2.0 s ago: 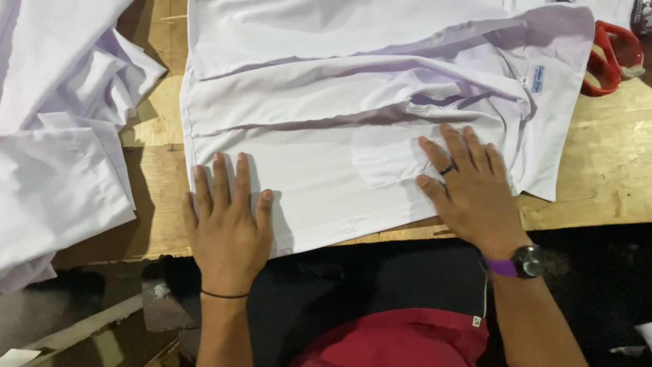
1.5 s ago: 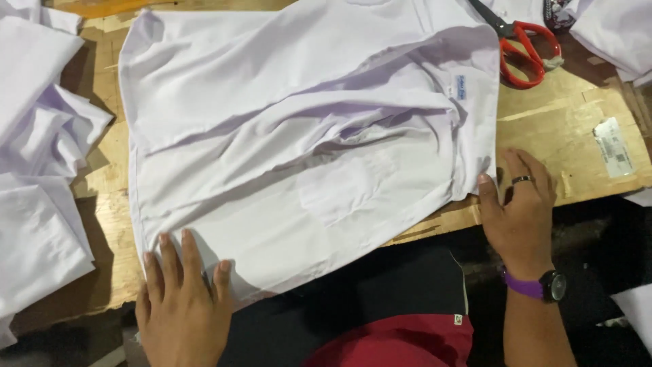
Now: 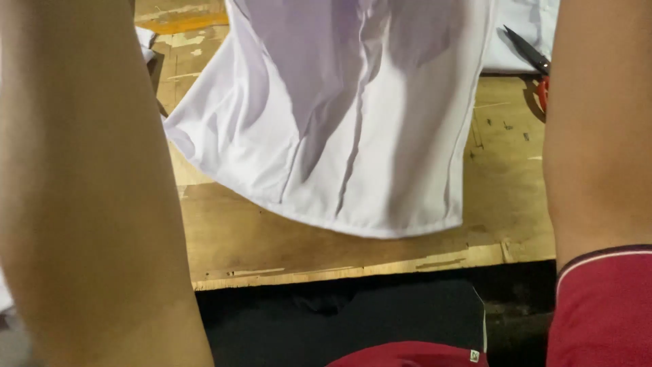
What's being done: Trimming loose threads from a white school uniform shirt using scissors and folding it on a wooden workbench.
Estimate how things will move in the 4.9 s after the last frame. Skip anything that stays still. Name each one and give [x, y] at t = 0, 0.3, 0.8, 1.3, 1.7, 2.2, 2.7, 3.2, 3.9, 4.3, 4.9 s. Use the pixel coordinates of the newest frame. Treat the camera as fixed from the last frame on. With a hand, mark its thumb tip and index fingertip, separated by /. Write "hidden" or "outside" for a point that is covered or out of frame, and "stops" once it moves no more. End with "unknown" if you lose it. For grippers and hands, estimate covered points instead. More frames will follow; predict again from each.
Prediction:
white school uniform shirt: [346, 92] [325, 19] [322, 77] [324, 131] [316, 142] [316, 142] [316, 142] [316, 142] [322, 136] stops
left hand: [222, 43]/[243, 35] [162, 66]/[189, 57] [156, 185]/[191, 180] [246, 267]/[247, 250] [303, 276]/[295, 244] [298, 292]/[268, 244] [329, 289]/[339, 240] [255, 288]/[263, 263] [249, 256]/[251, 250] [256, 248]/[243, 257] [264, 253]/[242, 239]

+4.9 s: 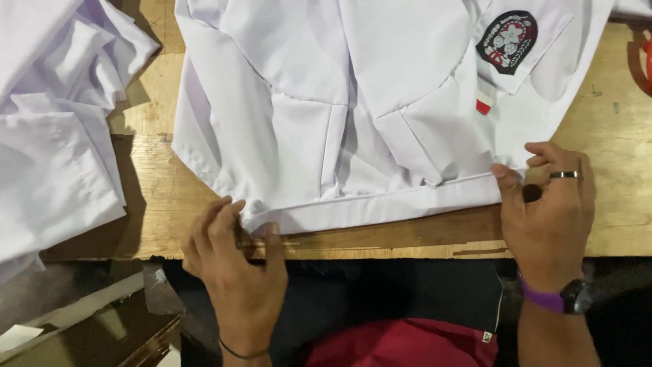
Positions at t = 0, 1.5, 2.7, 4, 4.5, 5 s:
left hand: [279, 228]/[253, 209] [352, 253]/[329, 207] [261, 232]/[249, 243] [397, 255]/[378, 207] [345, 262]/[313, 217] [313, 272]/[276, 234]
right hand: [495, 169]/[529, 154] [420, 238]/[440, 186] [454, 227]/[477, 175] [395, 254]/[406, 203] [454, 228]/[467, 180] [459, 229]/[479, 176]

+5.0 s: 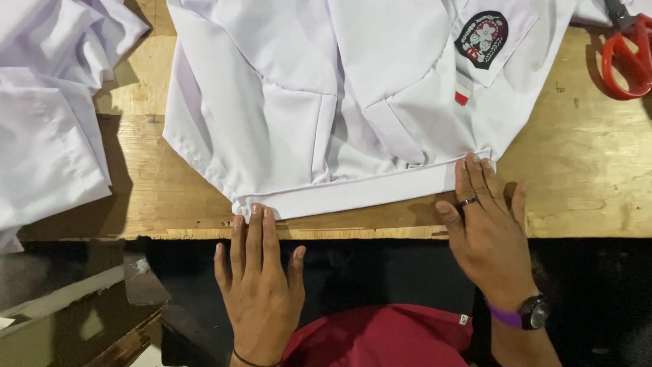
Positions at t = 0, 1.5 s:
left hand: [304, 250]/[269, 213] [287, 250]/[263, 212]

